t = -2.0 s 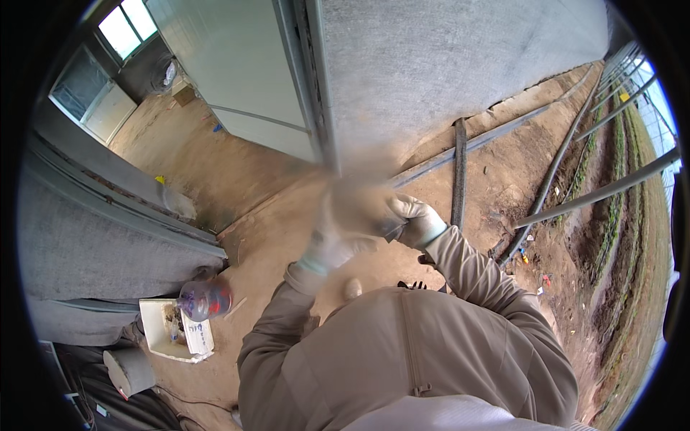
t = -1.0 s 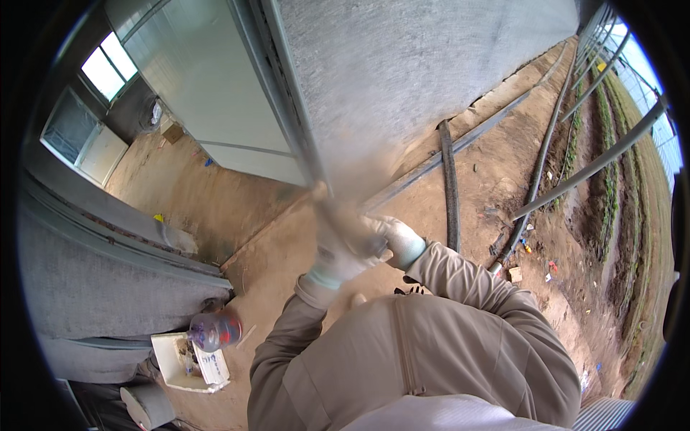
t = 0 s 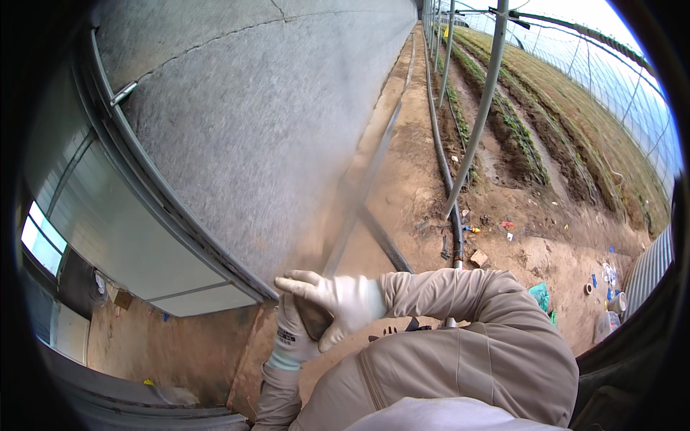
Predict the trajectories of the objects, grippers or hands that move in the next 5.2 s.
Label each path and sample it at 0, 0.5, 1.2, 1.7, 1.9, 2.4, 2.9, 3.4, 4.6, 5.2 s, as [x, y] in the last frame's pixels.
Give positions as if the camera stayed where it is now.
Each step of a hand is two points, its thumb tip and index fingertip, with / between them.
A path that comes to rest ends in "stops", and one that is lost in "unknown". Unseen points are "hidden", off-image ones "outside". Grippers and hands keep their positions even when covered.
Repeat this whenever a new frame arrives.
black flat irrigation hose: [313, 317] [328, 315] [323, 279] [310, 283] [313, 279] [318, 275] [315, 279] [320, 290] [311, 288] [327, 286]
left hand: [340, 331]/[291, 277] [350, 330]/[305, 275] [349, 308]/[263, 263] [346, 305]/[266, 261] [342, 302]/[273, 252] [352, 304]/[285, 257] [345, 304]/[281, 278] [324, 314]/[289, 278] [307, 292]/[295, 282] [338, 307]/[298, 278]
right hand: [331, 349]/[284, 274] [339, 348]/[300, 283] [372, 269]/[319, 232] [349, 295]/[311, 265] [333, 311]/[307, 249] [331, 291]/[318, 256] [331, 283]/[319, 272] [341, 281]/[330, 287] [334, 304]/[324, 260] [342, 265]/[334, 266]

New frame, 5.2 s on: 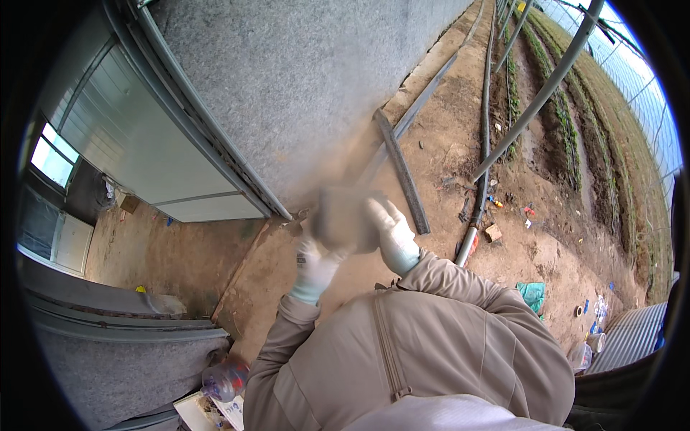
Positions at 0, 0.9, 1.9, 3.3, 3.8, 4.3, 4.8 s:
black flat irrigation hose: [348, 220] [370, 261] [379, 254] [385, 265] [360, 220] [377, 223] [398, 253]
left hand: [354, 246]/[318, 204] [371, 285]/[354, 235] [377, 285]/[363, 221] [386, 294]/[369, 215] [352, 230]/[338, 204] [377, 226]/[363, 194] [391, 283]/[389, 221]
right hand: [372, 201]/[360, 199] [392, 231]/[370, 241] [388, 232]/[380, 239] [402, 236]/[380, 240] [398, 256]/[397, 236] [395, 221]/[395, 199] [417, 230]/[398, 237]

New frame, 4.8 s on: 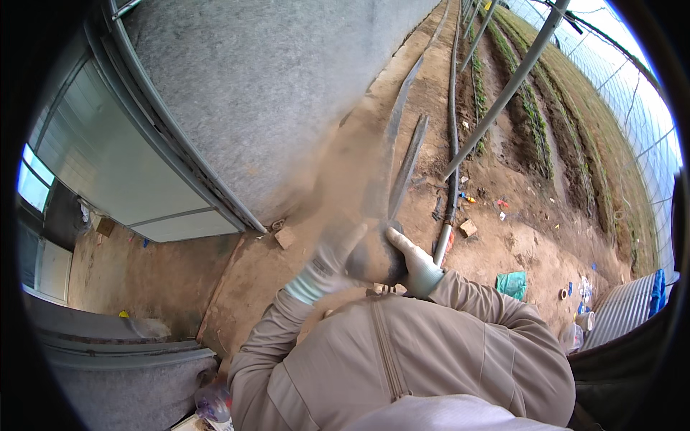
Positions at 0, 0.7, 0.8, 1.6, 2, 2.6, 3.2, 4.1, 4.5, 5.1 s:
black flat irrigation hose: [375, 254] [361, 228] [359, 233] [389, 250] [400, 235] [398, 219] [382, 213] [398, 239] [377, 223] [352, 295]
left hand: [371, 285]/[363, 224] [350, 241]/[344, 212] [346, 241]/[344, 213] [382, 280]/[385, 213] [391, 262]/[387, 210] [401, 217]/[396, 199] [352, 206]/[374, 208] [390, 212]/[395, 217] [371, 203]/[383, 210] [351, 270]/[362, 280]
right hand: [392, 230]/[374, 239] [382, 268]/[398, 194] [371, 269]/[388, 198] [407, 223]/[384, 230] [431, 220]/[404, 221] [402, 233]/[407, 200] [411, 191]/[386, 195] [415, 214]/[399, 231] [384, 268]/[392, 223] [363, 310]/[362, 282]

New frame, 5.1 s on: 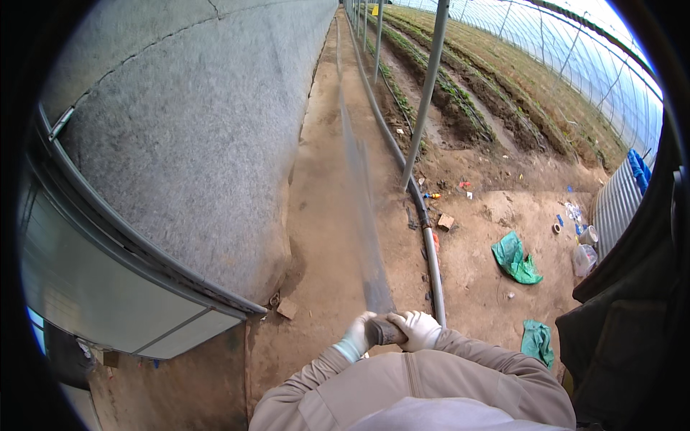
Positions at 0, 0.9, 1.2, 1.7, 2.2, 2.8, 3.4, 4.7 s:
black flat irrigation hose: [385, 331] [370, 312] [362, 304] [378, 312] [403, 329] [370, 293] [380, 287] [419, 295]
left hand: [372, 311]/[385, 314] [339, 277]/[371, 281] [342, 277]/[361, 279] [363, 288]/[379, 291] [361, 294]/[394, 296] [339, 283]/[370, 274] [351, 274]/[387, 270] [413, 284]/[425, 287]
right hand: [402, 338]/[389, 316] [370, 298]/[362, 295] [360, 292]/[370, 274] [391, 329]/[384, 296] [429, 341]/[407, 329] [376, 274]/[386, 261] [389, 293]/[404, 269] [418, 298]/[434, 288]

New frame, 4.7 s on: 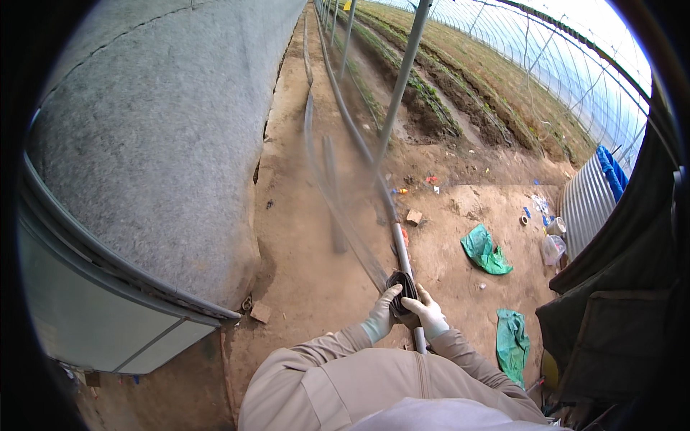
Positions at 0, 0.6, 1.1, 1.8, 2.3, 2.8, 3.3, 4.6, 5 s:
black flat irrigation hose: [402, 295] [406, 321] [379, 277] [411, 265] [448, 322] [436, 336] [396, 313] [400, 291] [391, 256]
left hand: [396, 285]/[407, 286] [371, 278]/[392, 281] [352, 269]/[372, 262] [393, 267]/[409, 263] [439, 324]/[451, 322] [406, 289]/[419, 294] [374, 300]/[398, 292] [378, 285]/[399, 281] [375, 261]/[397, 256]
right hand: [403, 299]/[415, 286] [413, 321]/[402, 317] [393, 240]/[380, 252] [402, 281]/[437, 270] [441, 340]/[460, 320] [449, 350]/[448, 322] [393, 301]/[390, 298] [422, 286]/[425, 272] [389, 274]/[416, 237]

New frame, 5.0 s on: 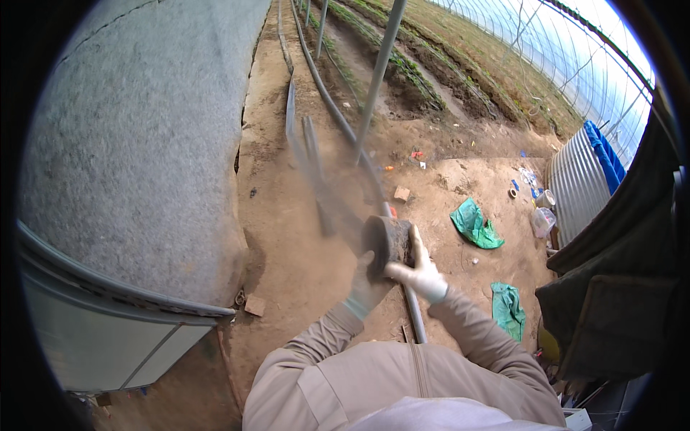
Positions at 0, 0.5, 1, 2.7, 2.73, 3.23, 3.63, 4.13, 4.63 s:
black flat irrigation hose: [387, 247] [392, 244] [417, 287] [404, 262] [408, 263] [439, 276] [448, 332] [415, 311] [387, 286]
left hand: [370, 254]/[393, 245] [379, 254]/[397, 244] [368, 250]/[388, 242] [368, 252]/[392, 245] [375, 253]/[400, 246] [422, 276]/[437, 269] [404, 261]/[422, 268] [393, 288]/[408, 277] [359, 265]/[380, 265]
right hand: [387, 268]/[413, 225] [385, 267]/[420, 234] [414, 315]/[442, 273] [399, 279]/[443, 250] [403, 278]/[449, 250] [442, 281]/[460, 258] [458, 335]/[459, 307] [409, 299]/[400, 299] [408, 246]/[395, 250]

